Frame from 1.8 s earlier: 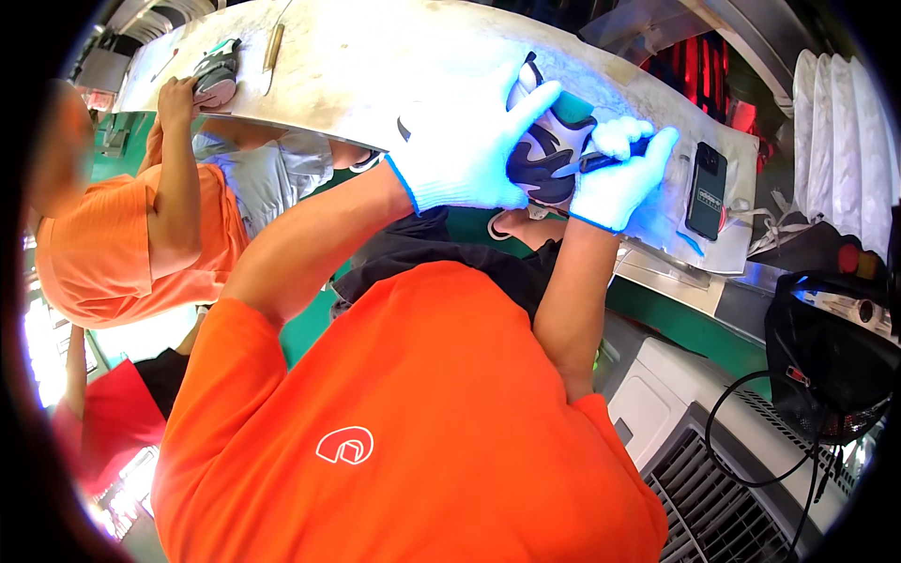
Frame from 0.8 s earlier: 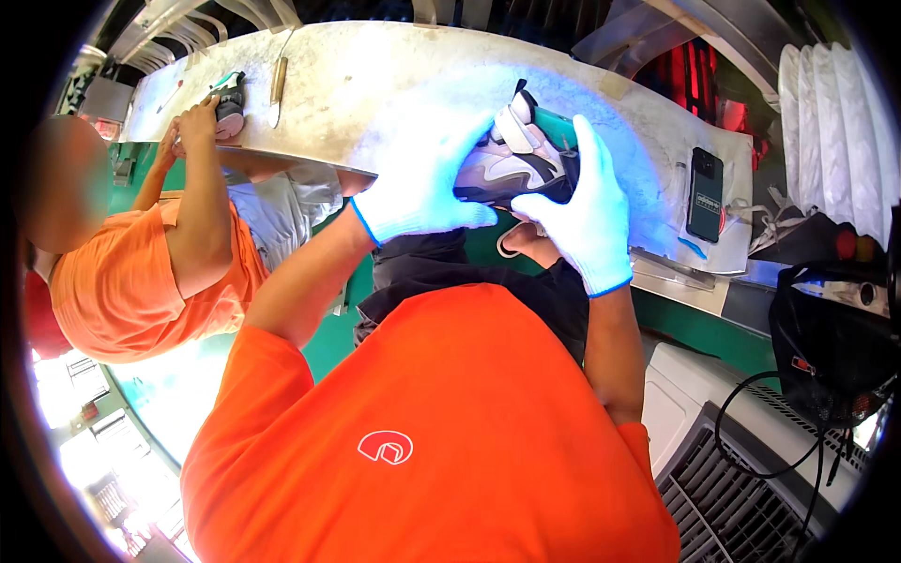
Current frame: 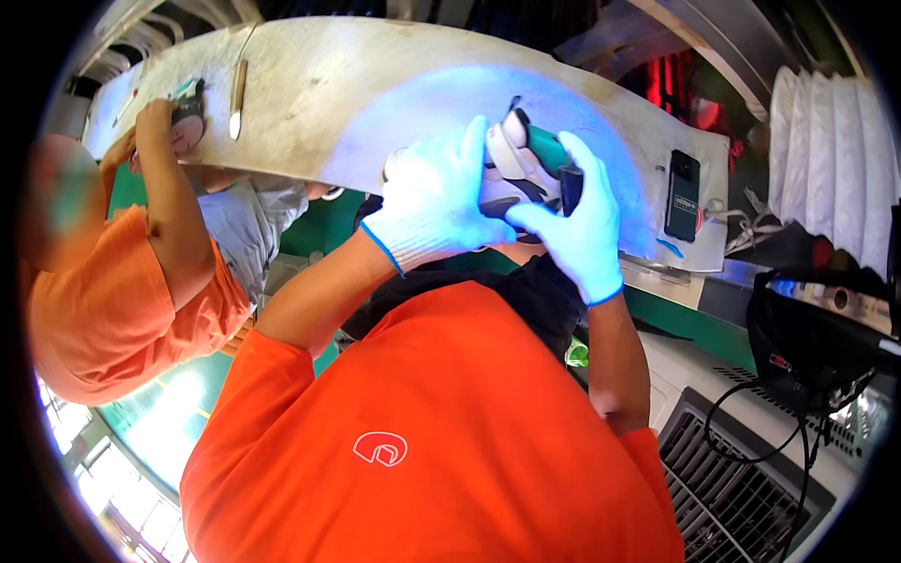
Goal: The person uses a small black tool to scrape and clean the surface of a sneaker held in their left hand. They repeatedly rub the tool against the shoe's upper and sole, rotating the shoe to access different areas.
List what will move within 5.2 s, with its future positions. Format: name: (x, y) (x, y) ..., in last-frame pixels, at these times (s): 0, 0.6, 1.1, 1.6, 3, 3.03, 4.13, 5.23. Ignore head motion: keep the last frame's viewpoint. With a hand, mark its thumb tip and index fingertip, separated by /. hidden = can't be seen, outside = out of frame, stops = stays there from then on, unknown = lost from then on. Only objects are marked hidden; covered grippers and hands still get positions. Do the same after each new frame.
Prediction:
grey and black sneaker on a green last: (510, 176) (502, 183) (506, 185) (501, 198) (518, 156) (519, 147) (493, 205) (479, 221)
black-handled scraper tool: (570, 190) (548, 220) (560, 231) (548, 242) (560, 211) (563, 206) (562, 208) (533, 162)
left hand: (502, 227)/(471, 125) (501, 228)/(484, 133) (513, 219)/(483, 126) (510, 233)/(480, 136) (528, 165)/(503, 121) (528, 159)/(504, 117) (489, 237)/(481, 203) (463, 252)/(458, 232)
right hand: (519, 201)/(566, 138) (562, 157)/(554, 163) (588, 171)/(581, 177) (595, 197)/(581, 199) (602, 171)/(580, 167) (606, 167)/(584, 162) (580, 160)/(561, 164) (505, 161)/(499, 179)

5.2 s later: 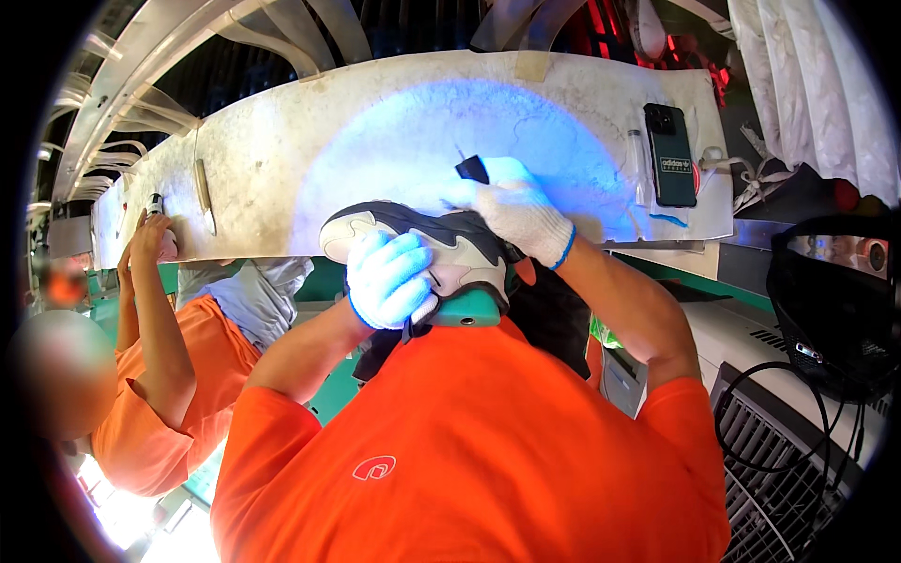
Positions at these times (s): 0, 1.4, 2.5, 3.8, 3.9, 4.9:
grey and black sneaker on a green last: (439, 256) (436, 203) (467, 246) (431, 176) (427, 162) (444, 135)
black-handled scraper tool: (479, 176) (555, 196) (582, 269) (542, 195) (541, 193) (509, 178)
left hand: (432, 291)/(419, 276) (377, 207)/(358, 167) (411, 269)/(400, 208) (335, 168)/(346, 167) (339, 160)/(350, 162) (428, 188)/(403, 105)
right hand: (445, 189)/(450, 205) (514, 211)/(510, 164) (542, 290)/(542, 226) (513, 137)/(511, 146) (517, 132)/(512, 142) (484, 187)/(503, 173)

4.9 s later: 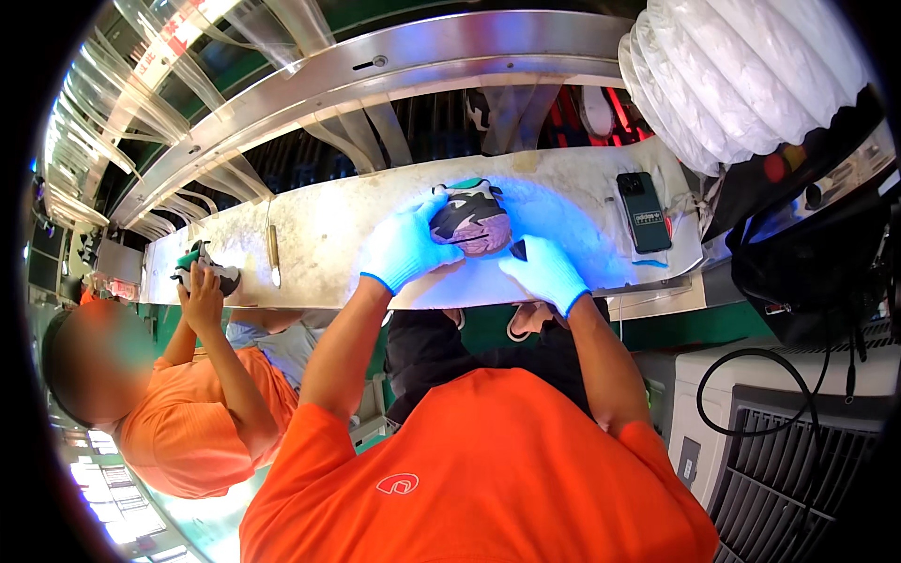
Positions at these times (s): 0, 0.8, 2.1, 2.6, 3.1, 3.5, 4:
black-handled scraper tool: (520, 251) hidden (566, 248) stops
grey sneaker upper on a green last: hidden hidden hidden (624, 132) (561, 200) (441, 245) (447, 262)
left hand: (457, 257)/(439, 197) (430, 268)/(399, 225) (427, 262)/(406, 244) (431, 267)/(409, 247) (435, 259)/(419, 239) (468, 277)/(430, 235) (472, 292)/(417, 255)
right hand: (501, 259)/(517, 250) (527, 225)/(516, 202) (554, 139)/(564, 128) (587, 119)/(603, 116) (556, 214)/(553, 209) (550, 30)/outside outside

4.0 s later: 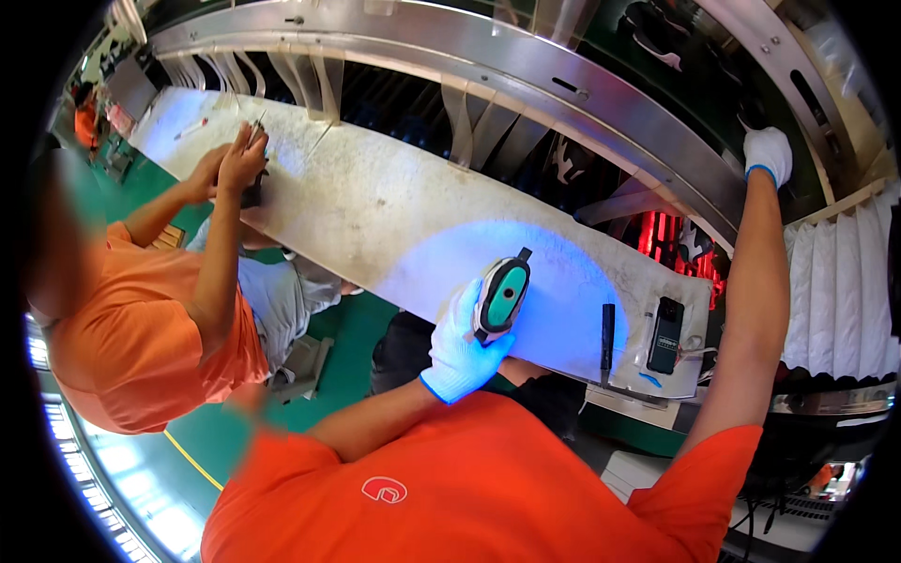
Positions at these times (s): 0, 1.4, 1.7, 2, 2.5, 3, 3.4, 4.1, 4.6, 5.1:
grey sneaker upper on a green last: (500, 298) (543, 333) (555, 346) (551, 354) (539, 366) (540, 364) stops
black and pink shoe sole: (753, 120) (579, 415) (562, 422) (551, 424) (537, 429) (542, 425) (545, 421) (539, 420) (546, 426) (535, 415)
left hand: (506, 335)/(476, 278) (536, 354)/(557, 305) (551, 368)/(557, 325) (525, 391)/(536, 381) (526, 429)/(511, 409) (530, 426)/(511, 411) (535, 425)/(515, 413) (515, 417)/(530, 377) (513, 399)/(529, 380) (515, 427)/(528, 370)
right hand: (752, 129)/(757, 132) (567, 408)/(582, 386) (576, 394)/(582, 367) (558, 403)/(569, 384) (518, 424)/(542, 414) (532, 415)/(545, 414) (530, 417)/(549, 414) (510, 411)/(574, 376) (508, 413)/(565, 373) (499, 413)/(566, 370)

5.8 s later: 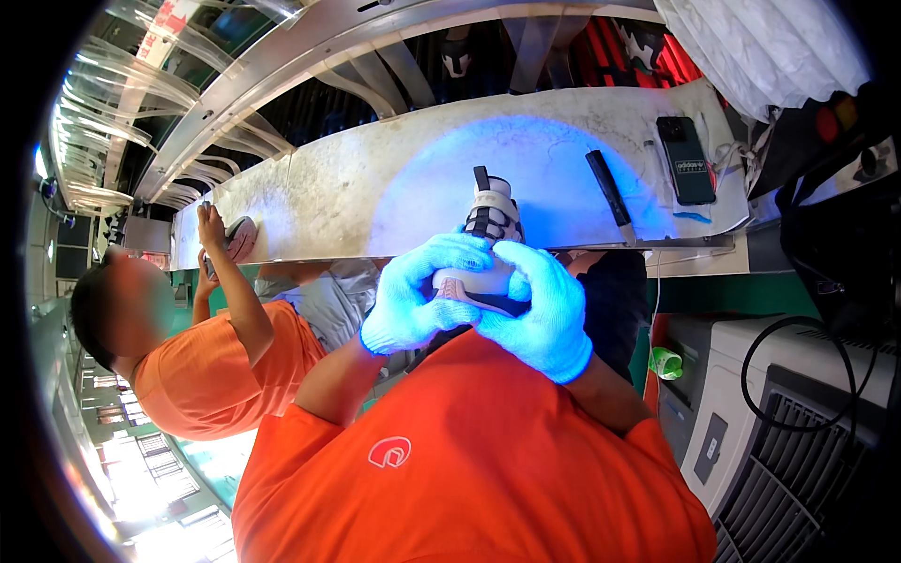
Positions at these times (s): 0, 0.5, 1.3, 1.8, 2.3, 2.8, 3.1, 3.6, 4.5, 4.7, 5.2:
grey sneaker upper on a green last: (489, 239) (476, 240) (469, 235) (469, 238) (463, 226) (460, 216) (462, 212) (458, 211) (456, 205) (457, 205) (464, 211)
black and pink shoe sole: (472, 298) (458, 298) (455, 299) (464, 290) (457, 278) (460, 266) (459, 264) (455, 260) (450, 250) (434, 247) (454, 249)
left hand: (478, 323)/(478, 262) (445, 314)/(454, 271) (452, 308)/(452, 266) (443, 295)/(437, 252) (440, 288)/(431, 247) (433, 264)/(423, 224) (433, 265)/(425, 227) (424, 265)/(418, 228) (433, 255)/(422, 209) (459, 232)/(420, 211) (428, 264)/(441, 199)
right hand: (467, 309)/(501, 245) (446, 310)/(478, 259) (432, 306)/(456, 256) (460, 306)/(481, 261) (448, 291)/(464, 242) (449, 284)/(480, 246) (455, 283)/(481, 261) (455, 273)/(476, 250) (433, 264)/(459, 215) (430, 260)/(457, 209) (464, 276)/(494, 235)

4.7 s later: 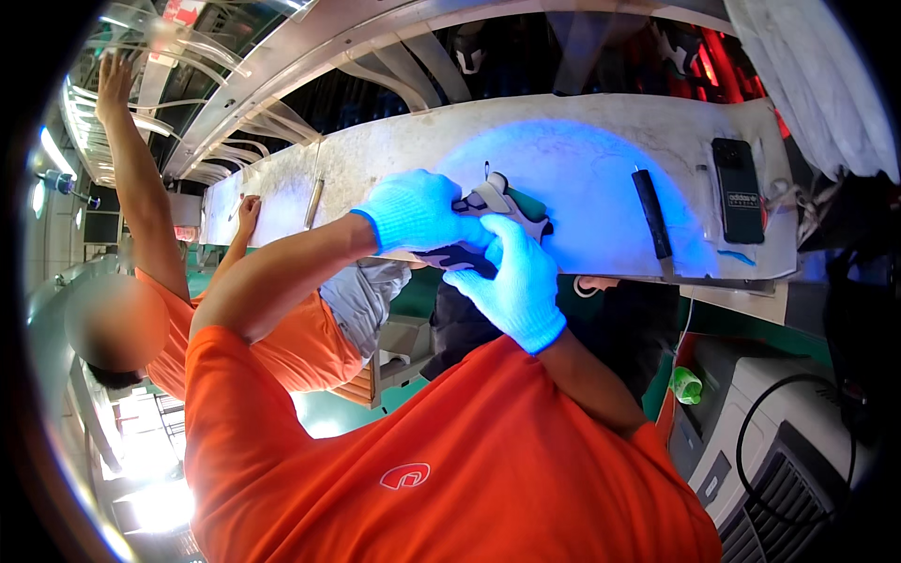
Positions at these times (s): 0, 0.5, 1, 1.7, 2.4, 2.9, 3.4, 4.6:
grey sneaker upper on a green last: (486, 215) (492, 226) (500, 225) (486, 220) (493, 206) (502, 236) (550, 204) (481, 273)
black and pink shoe sole: (458, 259) (477, 266) (484, 268) (480, 263) (471, 256) (502, 279) (576, 254) (459, 331)
left hand: (485, 247)/(447, 216) (447, 280)/(466, 212) (450, 279)/(480, 219) (449, 259)/(453, 191) (510, 233)/(467, 210) (467, 290)/(461, 228) (514, 314)/(517, 261) (484, 353)/(457, 327)
right hand: (453, 272)/(485, 221) (486, 292)/(521, 252) (499, 287)/(525, 271) (481, 274)/(514, 237) (473, 265)/(504, 220) (522, 299)/(563, 234) (575, 295)/(590, 243) (447, 354)/(476, 286)

